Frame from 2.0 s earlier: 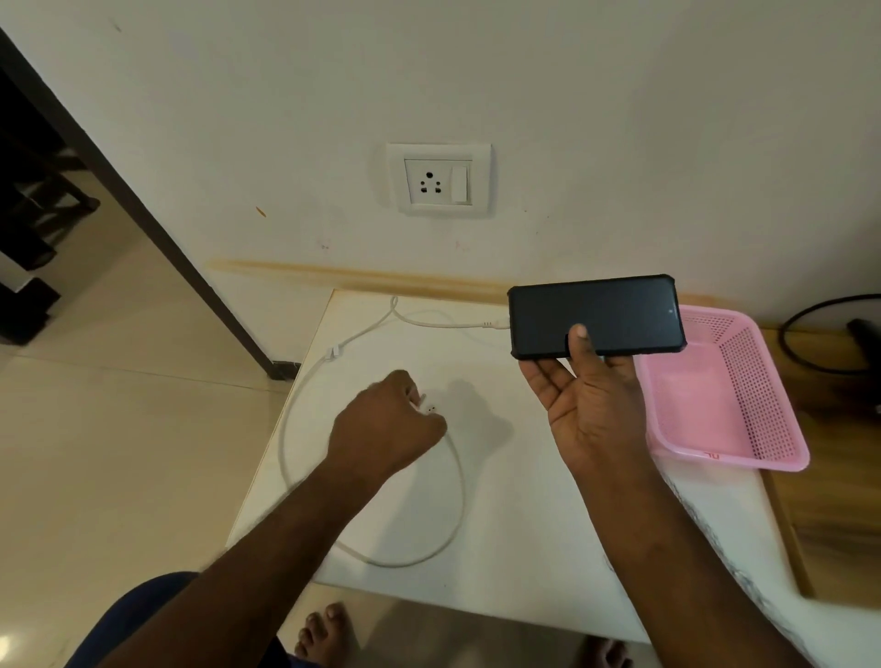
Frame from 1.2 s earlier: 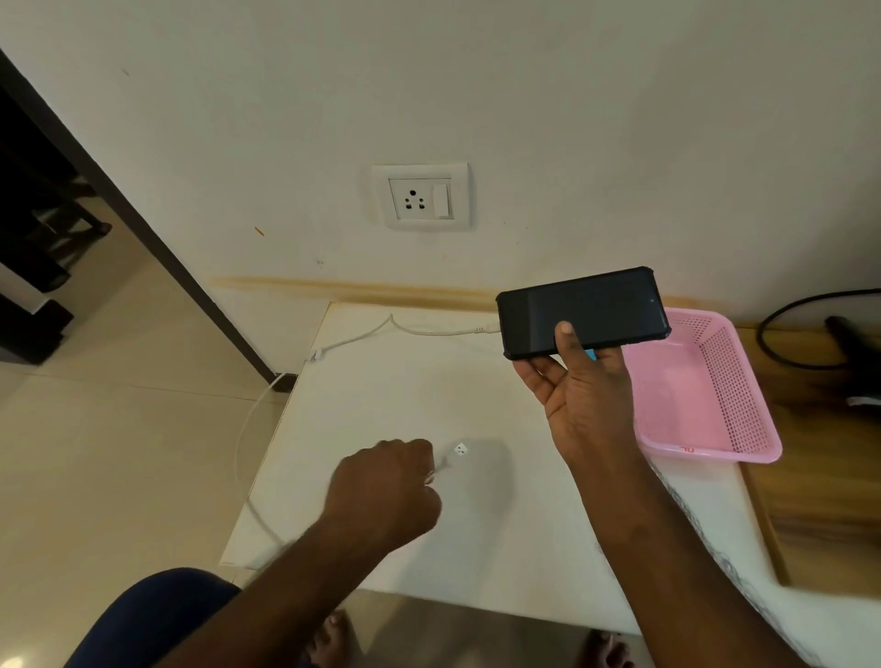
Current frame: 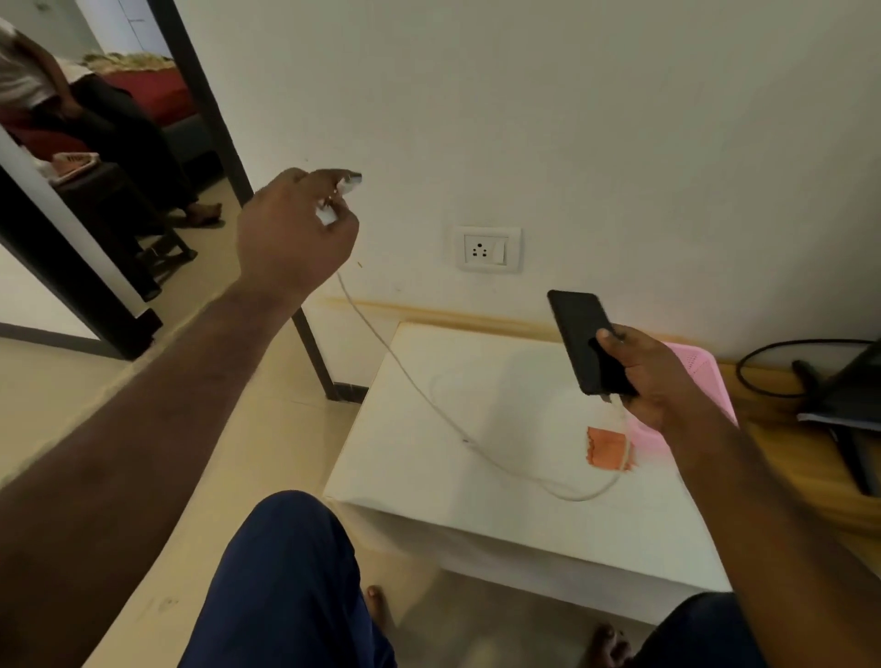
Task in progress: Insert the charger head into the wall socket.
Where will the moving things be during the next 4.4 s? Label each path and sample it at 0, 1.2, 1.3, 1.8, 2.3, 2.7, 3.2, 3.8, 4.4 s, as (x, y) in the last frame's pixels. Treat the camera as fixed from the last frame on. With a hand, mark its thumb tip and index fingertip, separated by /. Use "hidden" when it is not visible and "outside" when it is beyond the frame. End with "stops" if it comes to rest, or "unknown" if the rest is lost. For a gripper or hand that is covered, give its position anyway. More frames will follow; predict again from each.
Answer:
black smartphone: (589, 342) (516, 380) stops
white charging cable: (468, 442) (459, 442) (459, 443) (459, 449) (462, 462) (455, 490) (461, 477) (457, 462) (456, 421)
white charger head: (326, 212) (386, 298) (388, 298) hidden hidden hidden (471, 347) (444, 322) (470, 308)
left hand: (338, 198)/(346, 172) (428, 270)/(423, 274) (427, 262)/(421, 273) (434, 254)/(432, 257) (442, 249)/(434, 252) (467, 245)/(449, 257) (528, 327)/(515, 340) (450, 300)/(456, 305) (448, 279)/(471, 301)
right hand: (599, 331)/(594, 330) (536, 388)/(547, 377) (536, 386)/(547, 376) (534, 388)/(548, 381) (472, 465)/(473, 458) (457, 508)/(460, 498) (527, 288)/(517, 300) (510, 327)/(494, 328) (493, 324)/(477, 317)

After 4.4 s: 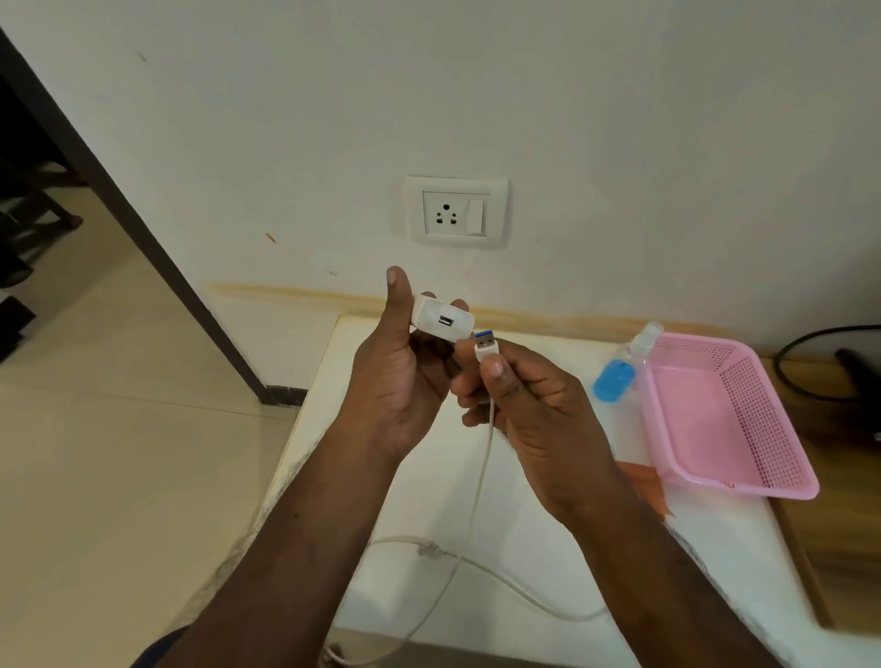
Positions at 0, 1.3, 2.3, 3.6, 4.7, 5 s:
white charging cable: (428, 548) (434, 534) (436, 531) (426, 583) (410, 538) (415, 540)
white charger head: (442, 318) (434, 343) (429, 327) (436, 199) (431, 252) (437, 247)
left hand: (401, 271)/(443, 304) (443, 291)/(423, 324) (420, 292)/(425, 313) (446, 174)/(440, 182) (555, 538)/(525, 550) (559, 535)/(536, 539)
right hand: (487, 356)/(455, 339) (474, 370)/(465, 372) (523, 331)/(486, 344) (434, 198)/(430, 215) (418, 254)/(422, 260) (424, 251)/(428, 258)

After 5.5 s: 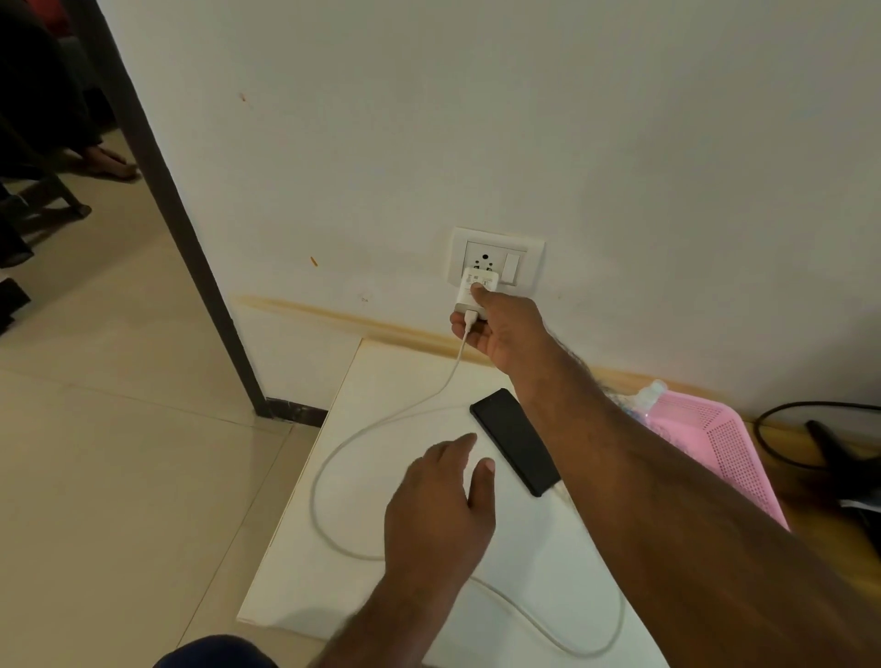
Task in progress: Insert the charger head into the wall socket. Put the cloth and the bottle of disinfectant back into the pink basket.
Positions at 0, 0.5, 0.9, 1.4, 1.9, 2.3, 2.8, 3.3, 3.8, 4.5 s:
left hand: (491, 459)/(474, 432) (503, 467)/(455, 413) (506, 468)/(456, 410) (504, 472)/(457, 420) (504, 470)/(457, 420) (504, 472)/(458, 423) (510, 474)/(464, 424) (506, 478)/(458, 422) (535, 509)/(497, 444) (628, 513)/(611, 492)
right hand: (468, 292)/(469, 301) (470, 289)/(474, 296) (470, 291)/(476, 296) (472, 278)/(479, 286) (493, 273)/(483, 293) (510, 282)/(526, 284) (509, 274)/(523, 281) (515, 309)/(527, 317) (580, 493)/(581, 458) (661, 543)/(675, 556)

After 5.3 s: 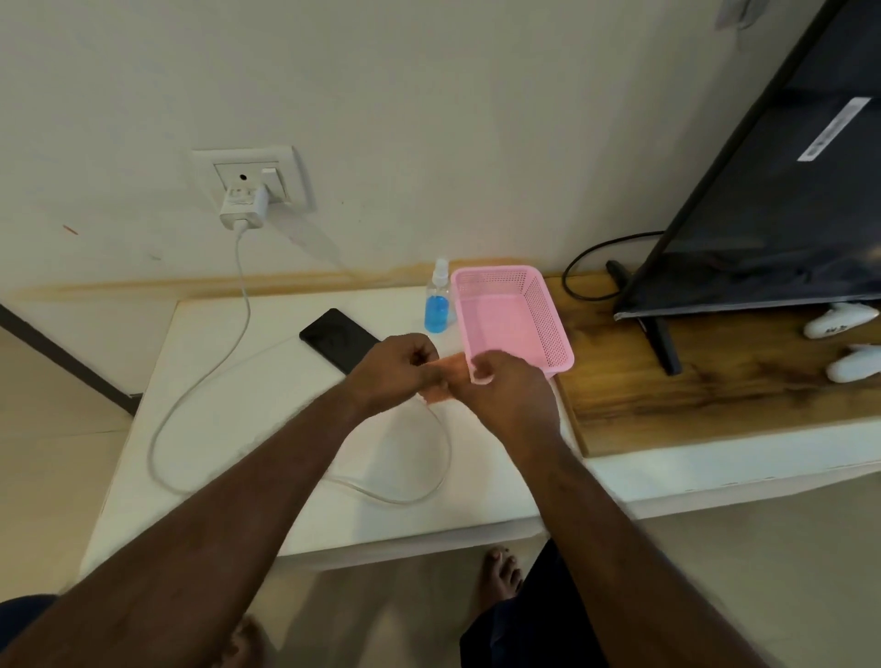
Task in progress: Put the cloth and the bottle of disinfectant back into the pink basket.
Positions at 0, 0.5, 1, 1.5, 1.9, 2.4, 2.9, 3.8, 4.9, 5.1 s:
orange cloth: (446, 377) (504, 304) (505, 344) (510, 332) stops
small spray bottle of blue disinfectant: (436, 300) (436, 300) (436, 300) (436, 300) (436, 296) (484, 224) (506, 278) (506, 266) stops
pink plastic basket: (509, 320) (509, 320) (509, 320) (509, 320) (509, 320) (509, 320) (509, 320) (510, 322) (501, 302) (496, 303)
left hand: (447, 366)/(433, 373) (490, 294)/(486, 289) (448, 265)/(433, 241) (437, 302)/(416, 279) (439, 307)/(427, 291) (481, 241)/(463, 223) (502, 280)/(493, 273) (469, 324)/(463, 337) (468, 301)/(462, 315) (465, 296)/(450, 316)
right hand: (444, 372)/(472, 362) (514, 308)/(513, 306) (508, 354)/(514, 340) (449, 289)/(468, 273) (429, 283)/(441, 272) (481, 211)/(488, 211) (500, 273)/(510, 263) (548, 328)/(554, 323) (537, 284)/(547, 281) (500, 302)/(509, 289)

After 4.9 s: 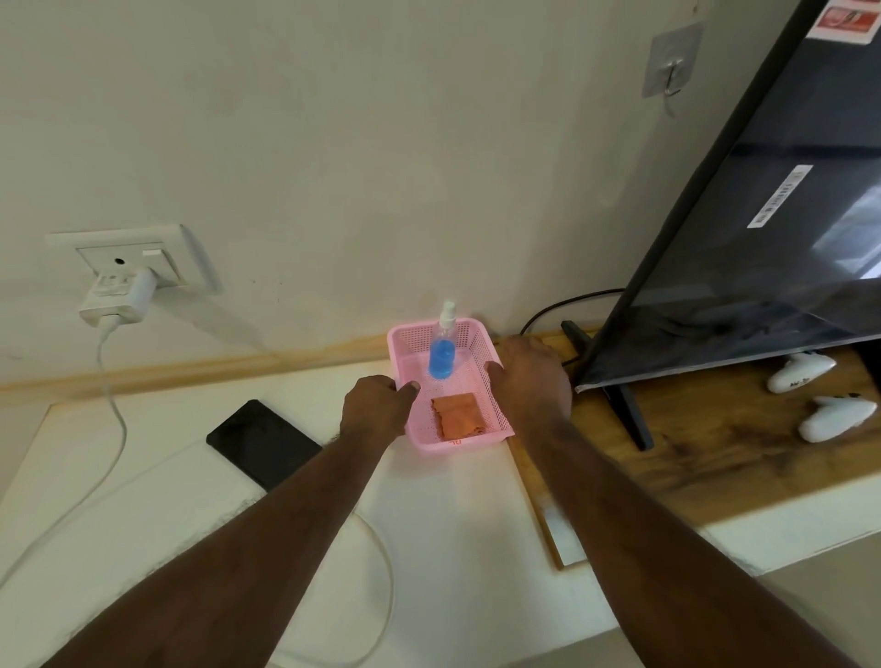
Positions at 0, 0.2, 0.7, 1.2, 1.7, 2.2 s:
orange cloth: (458, 416) (458, 416) (458, 416) (449, 416) (438, 383) (427, 362)
small spray bottle of blue disinfectant: (443, 344) (443, 344) (433, 338) (416, 346) stops
left hand: (413, 381)/(407, 398) (408, 376)/(393, 399) (399, 383)/(388, 376) (402, 380)/(392, 376) (402, 380)/(395, 380) (404, 372)/(385, 373)
right hand: (488, 358)/(500, 354) (450, 380)/(460, 363) (420, 356)/(442, 344) (454, 394)/(449, 384) (441, 381)/(448, 363) (435, 357)/(447, 354)

